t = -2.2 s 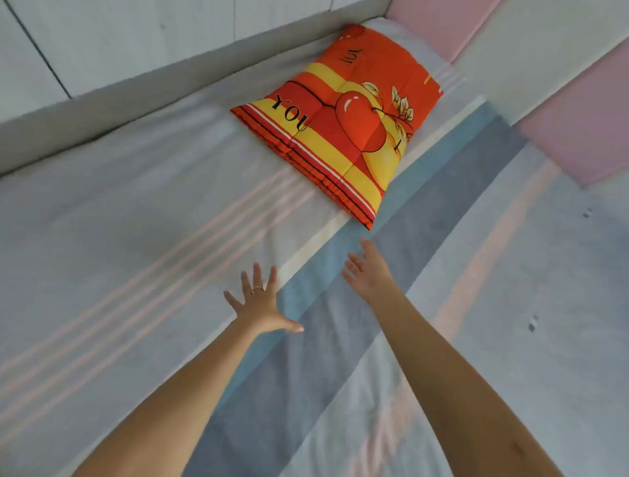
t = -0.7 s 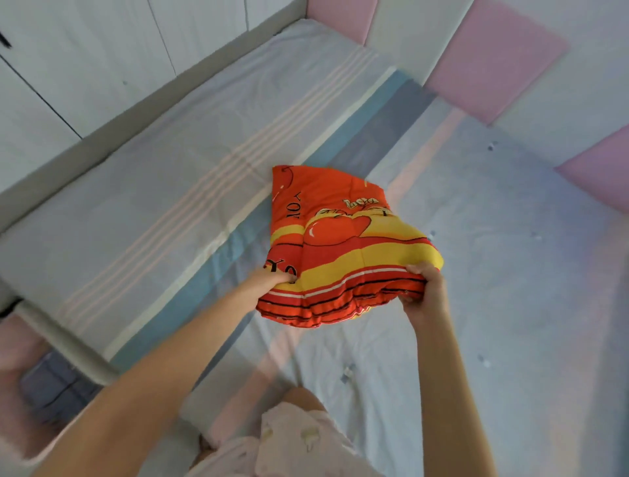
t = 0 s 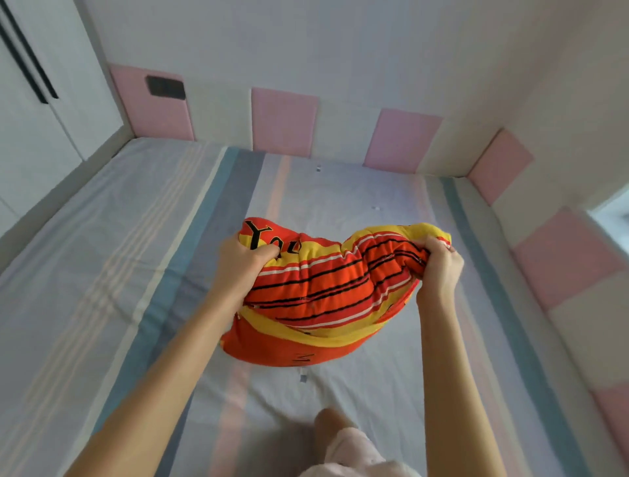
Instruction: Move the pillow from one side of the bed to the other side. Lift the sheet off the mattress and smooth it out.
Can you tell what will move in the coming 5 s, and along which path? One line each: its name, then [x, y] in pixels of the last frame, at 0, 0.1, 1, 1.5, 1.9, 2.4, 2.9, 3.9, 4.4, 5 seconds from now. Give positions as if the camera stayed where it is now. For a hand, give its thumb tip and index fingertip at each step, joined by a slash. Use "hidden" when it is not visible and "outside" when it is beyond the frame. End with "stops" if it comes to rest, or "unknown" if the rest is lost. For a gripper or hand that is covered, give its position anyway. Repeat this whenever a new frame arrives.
red and yellow fruit-print pillow: [329, 295] [348, 301] [491, 193] [455, 238] stops
grey-blue striped bed sheet: [295, 218] [295, 218] [295, 218] [295, 218] [295, 218] [295, 218] [295, 218] [539, 418] [553, 426] [549, 431]
left hand: [279, 247]/[271, 253] [310, 240]/[301, 248] [525, 168]/[509, 162] [468, 272]/[466, 273] [470, 331]/[471, 330] [504, 440]/[510, 443] outside outside/[569, 458] outside/[570, 459] outside/[573, 461]
right hand: [415, 243]/[420, 242] [451, 247]/[457, 243] outside [519, 272]/[516, 265] [514, 360]/[503, 352] outside outside outside outside outside

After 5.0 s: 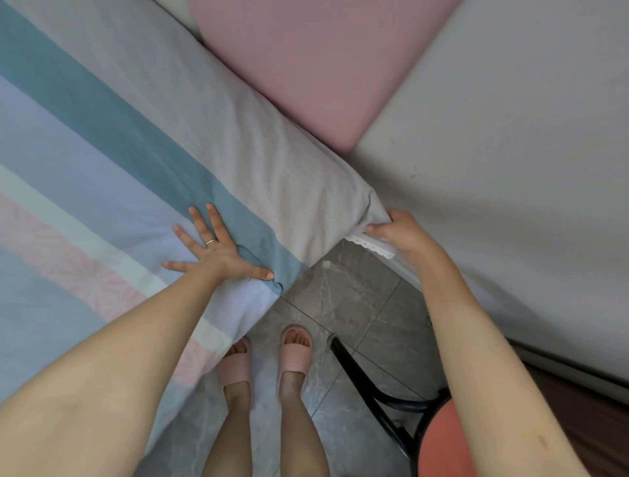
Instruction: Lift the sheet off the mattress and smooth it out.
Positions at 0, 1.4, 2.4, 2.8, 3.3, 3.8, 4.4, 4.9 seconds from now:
left hand: [280, 280]/[210, 203] [18, 457]/[91, 396] unknown
right hand: [369, 228]/[366, 222] [146, 447]/[175, 370] unknown

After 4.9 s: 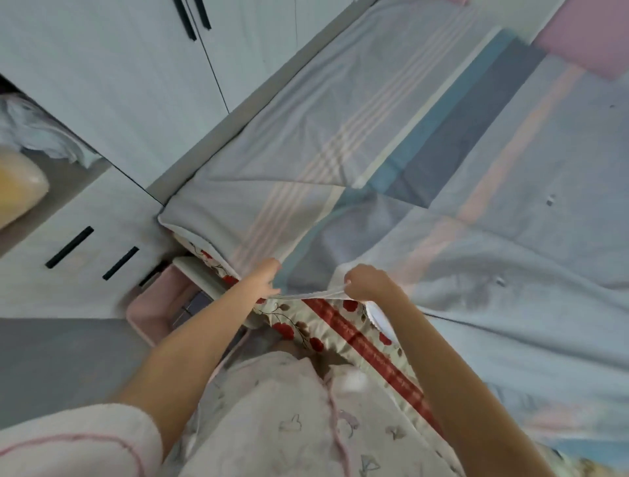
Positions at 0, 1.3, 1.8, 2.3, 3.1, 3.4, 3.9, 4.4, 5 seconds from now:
grey-blue striped bed sheet: [472, 207] [347, 166] [431, 154] [474, 215] [475, 210] [453, 133] stops
left hand: [277, 273]/[278, 270] [231, 174]/[238, 175] [270, 180]/[275, 178] [316, 209]/[322, 196] [318, 183]/[313, 158] [349, 139]/[332, 112] [371, 99]/[344, 75] [400, 48]/[376, 29] [401, 40]/[370, 29]
right hand: [350, 282]/[347, 288] [248, 168]/[260, 166] [336, 152]/[331, 142] [393, 244]/[409, 264] [398, 187]/[406, 176] [376, 136]/[397, 128] [413, 87]/[426, 83] [415, 91]/[426, 87] [422, 31]/[424, 27]

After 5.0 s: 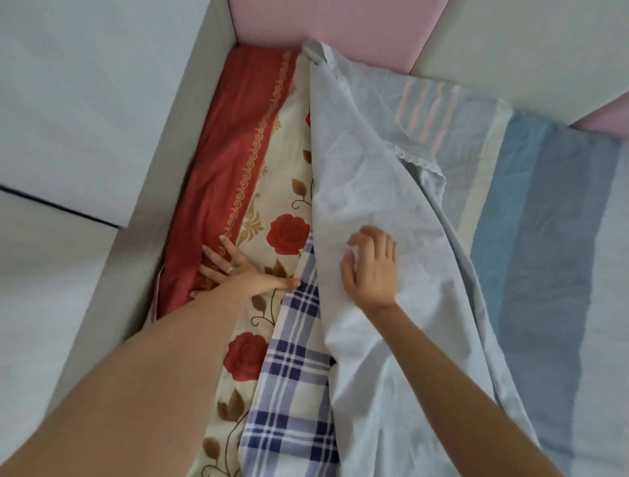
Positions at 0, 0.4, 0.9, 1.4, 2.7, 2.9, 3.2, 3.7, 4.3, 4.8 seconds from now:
grey-blue striped bed sheet: [472, 275] [472, 275] [484, 267] [561, 390] [476, 364] stops
left hand: [308, 280]/[214, 236] [302, 281]/[209, 237] [304, 284]/[208, 236] [426, 338]/[401, 292] outside outside outside outside outside outside
right hand: [352, 249]/[354, 237] [321, 73]/[315, 33] [410, 219]/[439, 190] [482, 442]/[492, 469] outside outside outside outside outside outside

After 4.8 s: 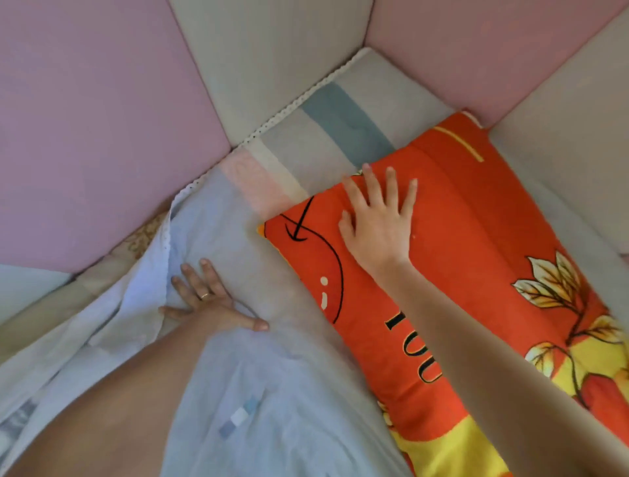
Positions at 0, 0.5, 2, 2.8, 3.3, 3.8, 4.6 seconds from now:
red and yellow fruit-print pillow: [462, 305] [462, 305] [462, 305] outside outside [626, 175] [373, 203]
grey-blue striped bed sheet: [255, 393] [255, 393] [290, 309] [277, 429] outside outside [358, 465]
left hand: [273, 324]/[200, 262] [263, 296]/[205, 243] [382, 121]/[382, 126] outside outside outside [369, 358]/[350, 333]
right hand: [349, 214]/[350, 180] [379, 192]/[375, 176] [379, 185]/[380, 177] outside unknown

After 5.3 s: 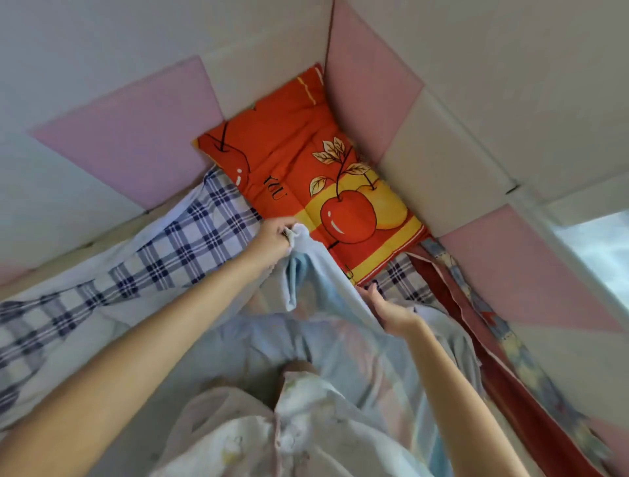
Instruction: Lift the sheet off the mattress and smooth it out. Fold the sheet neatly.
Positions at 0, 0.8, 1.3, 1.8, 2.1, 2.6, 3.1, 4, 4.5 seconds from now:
grey-blue striped bed sheet: [295, 339] [123, 458] outside outside outside outside outside outside hidden
left hand: [287, 242]/[303, 243] [184, 384]/[155, 292] [242, 470]/[232, 457] outside outside unknown
right hand: [357, 283]/[355, 290] [186, 348]/[177, 312] outside/[246, 448] outside outside outside outside outside outside

